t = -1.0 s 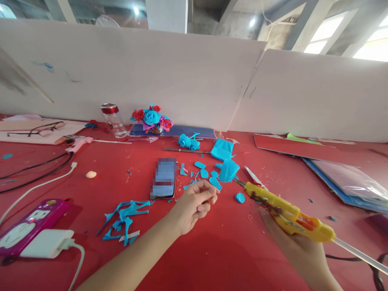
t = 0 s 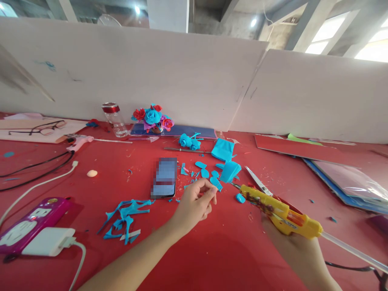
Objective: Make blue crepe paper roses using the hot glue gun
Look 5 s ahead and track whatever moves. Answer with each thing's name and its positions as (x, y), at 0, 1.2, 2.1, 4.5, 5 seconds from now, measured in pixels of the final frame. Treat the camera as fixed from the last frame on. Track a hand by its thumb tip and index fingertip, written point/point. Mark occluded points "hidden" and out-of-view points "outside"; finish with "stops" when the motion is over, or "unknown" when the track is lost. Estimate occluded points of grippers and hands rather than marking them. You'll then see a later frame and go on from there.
yellow hot glue gun: (279, 210) (278, 210) (282, 211) (305, 220) (316, 224)
blue paper rose in progress on a stem: (230, 171) (230, 172) (231, 172) (230, 171) (239, 199)
left hand: (218, 188)/(213, 198) (218, 188)/(214, 197) (218, 189)/(215, 198) (213, 183)/(215, 190) (221, 192)/(222, 197)
right hand: (262, 216)/(265, 219) (263, 216)/(272, 227) (265, 214)/(271, 222) (278, 218)/(281, 206) (284, 220)/(285, 211)

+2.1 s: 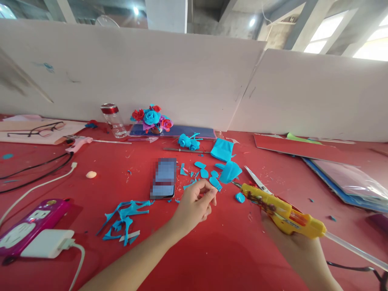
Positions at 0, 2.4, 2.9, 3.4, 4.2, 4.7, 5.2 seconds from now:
yellow hot glue gun: (281, 210) (305, 220) (319, 224) (301, 219) (274, 211) (272, 210) (267, 210)
blue paper rose in progress on a stem: (230, 172) (229, 170) (238, 199) (227, 172) stops
left hand: (217, 189)/(214, 198) (212, 183)/(214, 190) (220, 192)/(221, 197) (212, 185)/(213, 190) (214, 187)/(215, 191) stops
right hand: (264, 214)/(271, 221) (277, 217)/(280, 205) (283, 219)/(285, 211) unknown

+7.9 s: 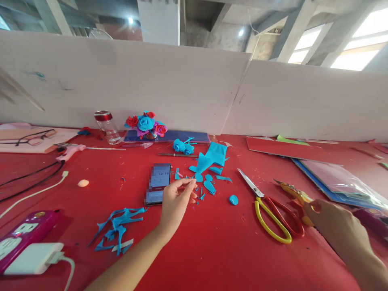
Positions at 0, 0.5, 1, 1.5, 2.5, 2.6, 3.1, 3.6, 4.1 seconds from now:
right hand: (304, 205)/(312, 216) (214, 166)/(216, 168) (235, 184)/(230, 187) (234, 183)/(235, 190) (231, 183)/(228, 179) (231, 184)/(224, 176) (235, 184)/(225, 179) unknown

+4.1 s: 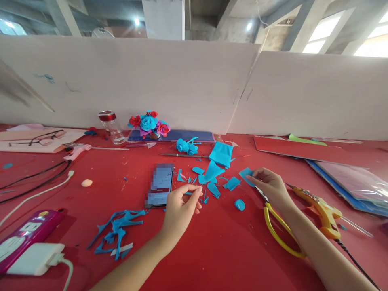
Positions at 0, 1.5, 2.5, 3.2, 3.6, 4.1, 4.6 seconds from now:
blue paper rose in progress on a stem: (213, 171) (216, 176) (219, 177) (219, 178) (219, 178) (216, 171) (222, 176)
single blue crepe paper petal: (247, 175) (228, 176) (223, 175) (222, 175) hidden hidden hidden
left hand: (202, 188)/(202, 193) (208, 194)/(205, 196) (209, 194)/(207, 198) (209, 193)/(207, 199) (212, 194)/(208, 202) (206, 192)/(206, 196) (209, 195)/(211, 201)
right hand: (247, 175)/(252, 178) (220, 177)/(217, 179) (216, 177)/(216, 170) (226, 181)/(216, 184) (224, 184)/(213, 186) (257, 175)/(248, 170) (295, 223)/(294, 224)

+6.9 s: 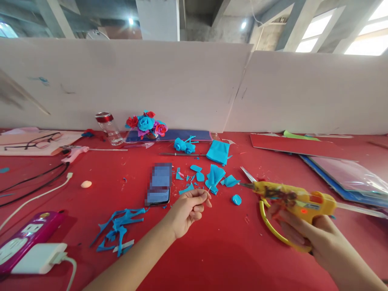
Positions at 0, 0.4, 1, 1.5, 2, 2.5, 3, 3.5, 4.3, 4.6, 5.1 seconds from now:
yellow hot glue gun: (298, 200) (267, 194) (263, 193) (261, 197) (274, 198) (266, 194) (263, 195) (268, 197) (260, 194) (258, 197) (286, 200)
left hand: (209, 196)/(207, 198) (210, 197)/(208, 200) (211, 198)/(209, 200) (211, 196)/(208, 199) (210, 196)/(208, 198) (210, 195)/(209, 199) (209, 195)/(208, 197) (208, 195)/(207, 196) (208, 195)/(207, 196) (206, 194)/(206, 193) (201, 190)/(204, 195)
right hand: (276, 204)/(286, 220) (250, 201)/(262, 206) (248, 202)/(253, 200) (250, 206)/(258, 209) (257, 207)/(267, 211) (252, 204)/(258, 205) (250, 204)/(254, 204) (254, 207)/(262, 210) (244, 200)/(248, 203) (242, 202)/(247, 206) (263, 203)/(283, 222)

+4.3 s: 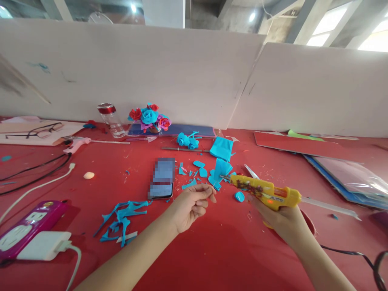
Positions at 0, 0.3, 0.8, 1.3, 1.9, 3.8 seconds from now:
yellow hot glue gun: (268, 192) (266, 195) (294, 199) (299, 208) (277, 206) hidden
blue paper rose in progress on a stem: (222, 169) (222, 168) (220, 171) (227, 176) (229, 179) (233, 183)
left hand: (212, 190)/(211, 191) (210, 190)/(211, 189) (205, 185)/(208, 191) (199, 193)/(207, 186) (200, 195)/(210, 187) (208, 197)/(215, 193)
right hand: (249, 197)/(254, 200) (247, 199)/(252, 203) (269, 201)/(288, 220) (273, 210)/(276, 218) (264, 214)/(272, 217) unknown

